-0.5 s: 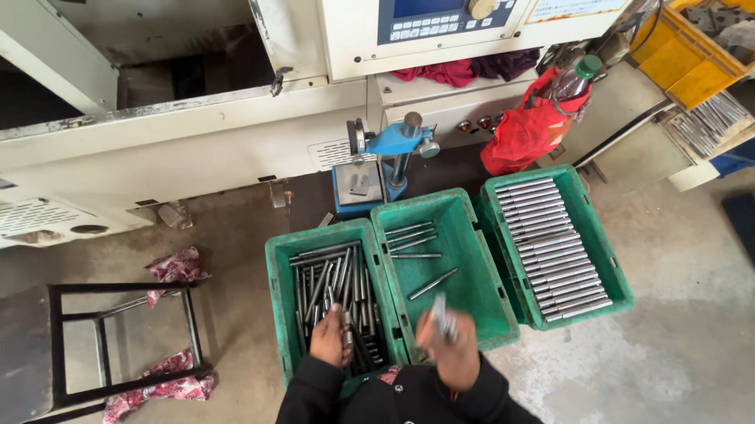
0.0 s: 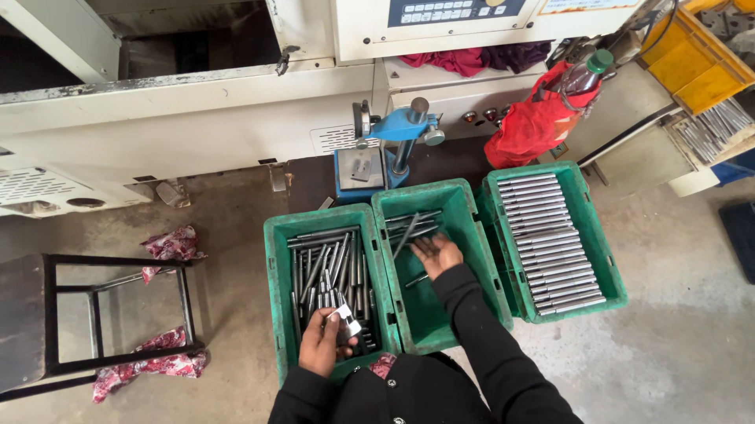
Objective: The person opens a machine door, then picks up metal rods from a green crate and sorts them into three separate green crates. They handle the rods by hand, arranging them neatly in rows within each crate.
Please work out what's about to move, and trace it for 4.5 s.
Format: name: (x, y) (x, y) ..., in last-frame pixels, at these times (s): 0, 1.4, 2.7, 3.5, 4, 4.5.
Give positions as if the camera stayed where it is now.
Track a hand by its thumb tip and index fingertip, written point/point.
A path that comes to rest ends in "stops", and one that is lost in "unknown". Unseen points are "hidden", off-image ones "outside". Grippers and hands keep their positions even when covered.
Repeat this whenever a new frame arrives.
flat metal gauge plate: (346, 322) (318, 400) hidden hidden hidden hidden
left hand: (337, 309)/(344, 308) outside/(282, 403) outside outside unknown
right hand: (430, 226)/(431, 214) (326, 379)/(316, 367) outside outside outside outside

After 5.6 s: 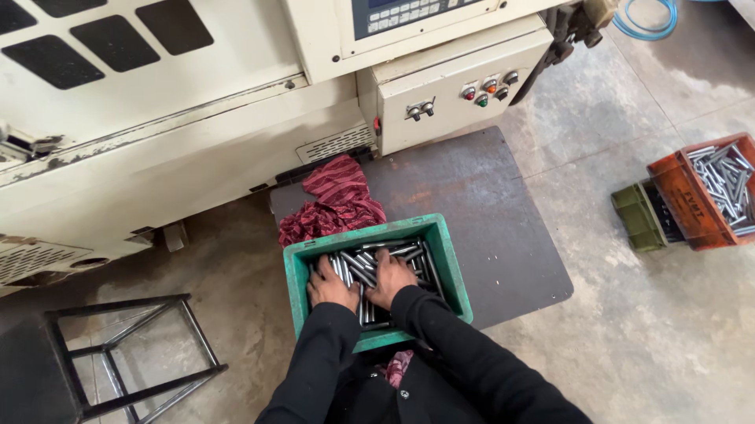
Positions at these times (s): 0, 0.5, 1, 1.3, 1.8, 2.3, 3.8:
bunch of steel rods: (362, 270) (365, 271) (403, 291) (396, 278) (410, 258) (390, 256) (392, 272)
bunch of steel rods: hidden hidden (344, 273) (342, 269) (350, 271) (366, 270) (352, 285)
left hand: (361, 277)/(319, 243) (359, 278)/(319, 248) (360, 273)/(326, 255) (358, 270)/(327, 248) (365, 267)/(341, 240) (380, 270)/(369, 241) (367, 268)/(369, 262)
right hand: (364, 288)/(377, 248) (367, 276)/(377, 240) (383, 285)/(374, 274) (377, 261)/(373, 257) (397, 257)/(407, 226) (369, 261)/(373, 225) (377, 277)/(372, 267)

